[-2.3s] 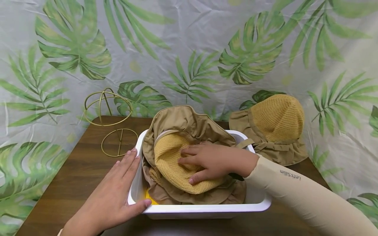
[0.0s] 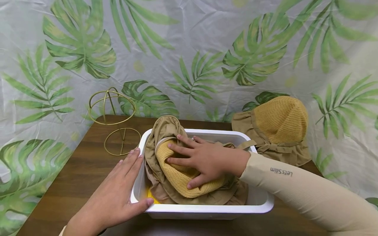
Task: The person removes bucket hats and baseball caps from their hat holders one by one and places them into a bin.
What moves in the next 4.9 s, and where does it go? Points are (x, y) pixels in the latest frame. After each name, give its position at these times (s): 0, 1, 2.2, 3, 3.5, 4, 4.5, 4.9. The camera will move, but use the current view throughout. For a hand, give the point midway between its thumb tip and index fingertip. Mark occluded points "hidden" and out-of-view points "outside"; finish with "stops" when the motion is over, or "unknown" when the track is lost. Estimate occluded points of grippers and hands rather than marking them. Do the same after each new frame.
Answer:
yellow knit bucket hat with khaki brim: (188, 172) (187, 174) (190, 179) (193, 175) (195, 174) stops
right hand: (179, 172) (177, 174) (174, 182) (183, 168) (234, 138) (257, 142) stops

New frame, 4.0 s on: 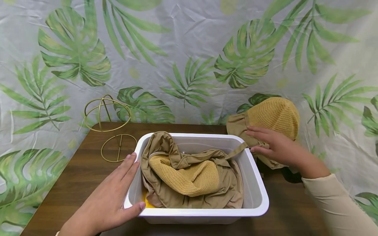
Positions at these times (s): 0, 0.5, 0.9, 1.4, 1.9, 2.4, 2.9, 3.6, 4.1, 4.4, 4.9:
right hand: (250, 142) (247, 144) (249, 144) (244, 140) (214, 142) (191, 155) (207, 142) (207, 138) (201, 149) (194, 147) (166, 147)

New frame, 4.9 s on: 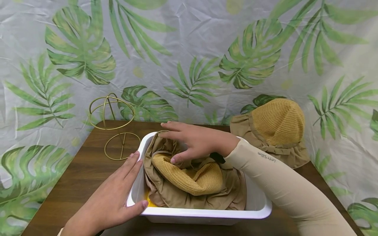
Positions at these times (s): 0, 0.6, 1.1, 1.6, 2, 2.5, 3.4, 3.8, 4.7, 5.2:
yellow knit bucket hat with khaki brim: (193, 174) (193, 177) (193, 181) (193, 182) (193, 182) (193, 183) (194, 178) stops
right hand: (170, 147) (173, 159) (174, 185) (174, 184) (173, 186) (173, 184) (217, 135) (247, 128) (287, 105) (288, 104)

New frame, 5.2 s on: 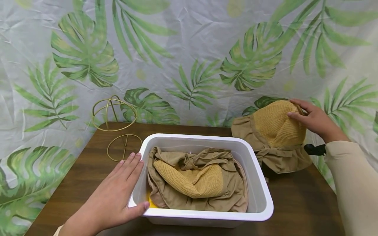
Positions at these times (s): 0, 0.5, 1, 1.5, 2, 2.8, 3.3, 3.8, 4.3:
yellow knit bucket hat with khaki brim: (275, 136) (275, 135) (273, 134) (273, 134) (276, 133) (277, 128) (281, 117) (278, 100) (257, 93)
right hand: (290, 106) (288, 106) (287, 105) (287, 104) (291, 99) (294, 95) (304, 81) (311, 58) (302, 41)

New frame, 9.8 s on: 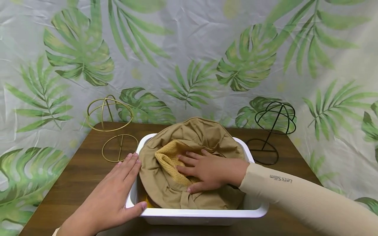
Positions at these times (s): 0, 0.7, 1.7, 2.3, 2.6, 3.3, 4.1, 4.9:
yellow knit bucket hat with khaki brim: (193, 165) (193, 167) (189, 172) (187, 177) (187, 178) (188, 174) (189, 177) (189, 180)
right hand: (184, 177) (196, 134) (183, 176) (179, 183) (179, 185) (181, 179) (164, 160) (169, 175)

